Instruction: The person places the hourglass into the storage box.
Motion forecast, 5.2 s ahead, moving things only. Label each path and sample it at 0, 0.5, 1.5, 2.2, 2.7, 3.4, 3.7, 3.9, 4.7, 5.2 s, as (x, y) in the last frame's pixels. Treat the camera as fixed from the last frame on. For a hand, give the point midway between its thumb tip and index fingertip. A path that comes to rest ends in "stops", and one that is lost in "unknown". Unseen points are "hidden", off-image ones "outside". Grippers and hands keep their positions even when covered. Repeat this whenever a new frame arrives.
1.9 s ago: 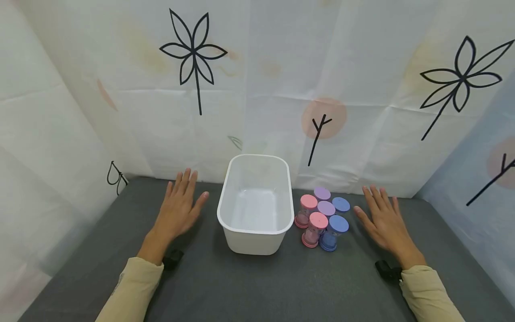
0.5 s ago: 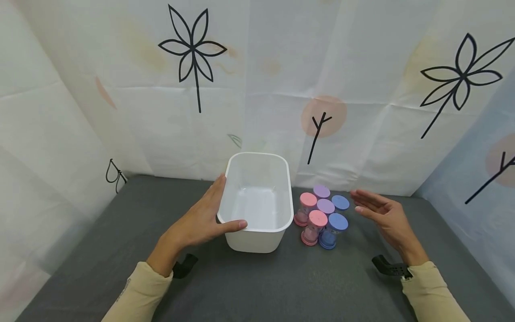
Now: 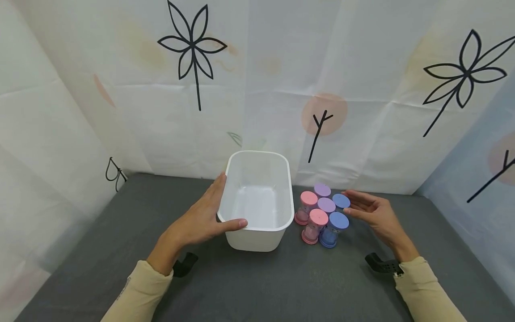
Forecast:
blue hourglass: (337, 208) (337, 209) (356, 198) (312, 150) (254, 145) (248, 160) (250, 172) (247, 176) (248, 181) (247, 181)
right hand: (346, 202) (340, 204) (361, 189) (316, 137) (252, 131) (243, 148) (244, 160) (243, 165) (244, 171) (243, 171)

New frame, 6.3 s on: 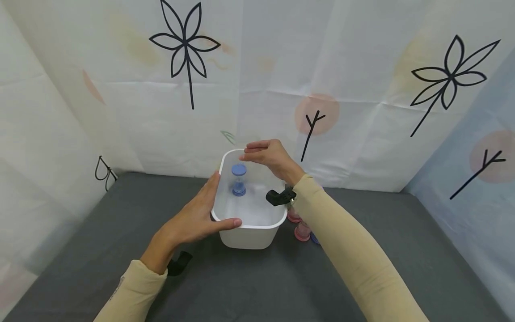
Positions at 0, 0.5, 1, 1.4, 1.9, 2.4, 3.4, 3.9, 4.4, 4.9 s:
blue hourglass: (315, 239) (315, 239) (315, 239) (315, 239) (315, 239) (334, 227) (336, 229) (348, 226) (353, 218) (360, 200)
right hand: (243, 152) (282, 151) (325, 175) (338, 198) (338, 213) (332, 219) (328, 221) (339, 215) (345, 211) (342, 190)

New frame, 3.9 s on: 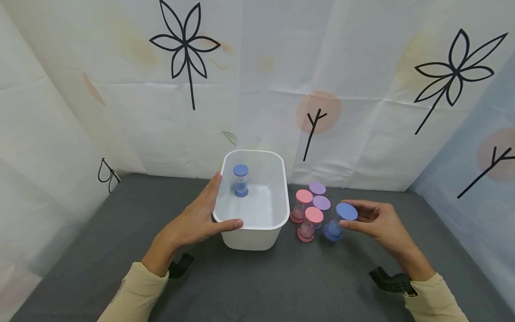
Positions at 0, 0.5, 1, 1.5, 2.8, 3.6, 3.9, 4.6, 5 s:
blue hourglass: (340, 223) (343, 216) (341, 197) (292, 169) (237, 173) (238, 180) (240, 189) (239, 194) (239, 194)
right hand: (341, 214) (346, 210) (342, 189) (290, 160) (229, 162) (229, 172) (230, 181) (233, 186) (233, 186)

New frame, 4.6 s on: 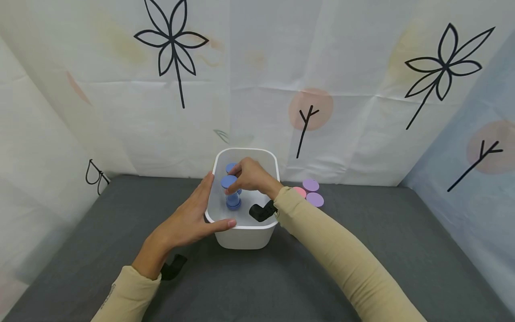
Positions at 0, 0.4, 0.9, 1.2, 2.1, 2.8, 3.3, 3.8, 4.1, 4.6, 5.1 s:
purple hourglass: (315, 201) (315, 201) (315, 201) (315, 201) (315, 201) (313, 207) (312, 209) (325, 203) (338, 193) (300, 187) (238, 193)
right hand: (226, 185) (226, 185) (229, 183) (230, 175) (304, 185) (317, 202) (312, 203) (328, 195) (343, 186) (305, 179) (234, 185)

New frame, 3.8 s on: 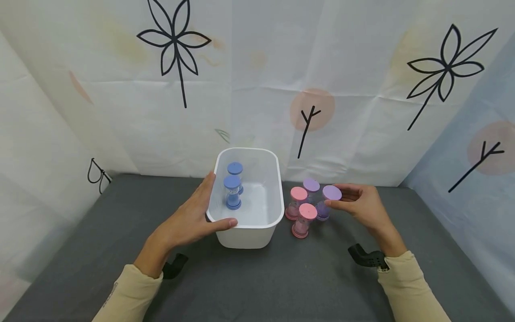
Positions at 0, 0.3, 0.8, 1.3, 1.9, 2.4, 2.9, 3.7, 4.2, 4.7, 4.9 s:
purple hourglass: (327, 203) (341, 193) (303, 188) (240, 193) (230, 203) stops
right hand: (329, 195) (344, 186) (307, 180) (236, 185) (223, 198) (225, 202) (225, 201) (250, 182) (294, 180) (311, 174) (314, 175)

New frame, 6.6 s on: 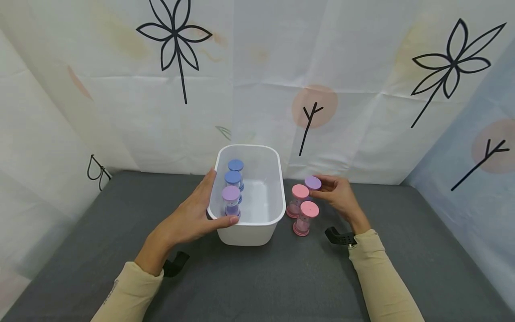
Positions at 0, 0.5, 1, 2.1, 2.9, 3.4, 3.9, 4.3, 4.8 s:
purple hourglass: (311, 190) (312, 189) (324, 180) (291, 189) (258, 206) (245, 209) (233, 214) (232, 216) (230, 217)
right hand: (311, 186) (311, 184) (325, 172) (294, 182) (254, 201) (237, 207) (229, 214) stops

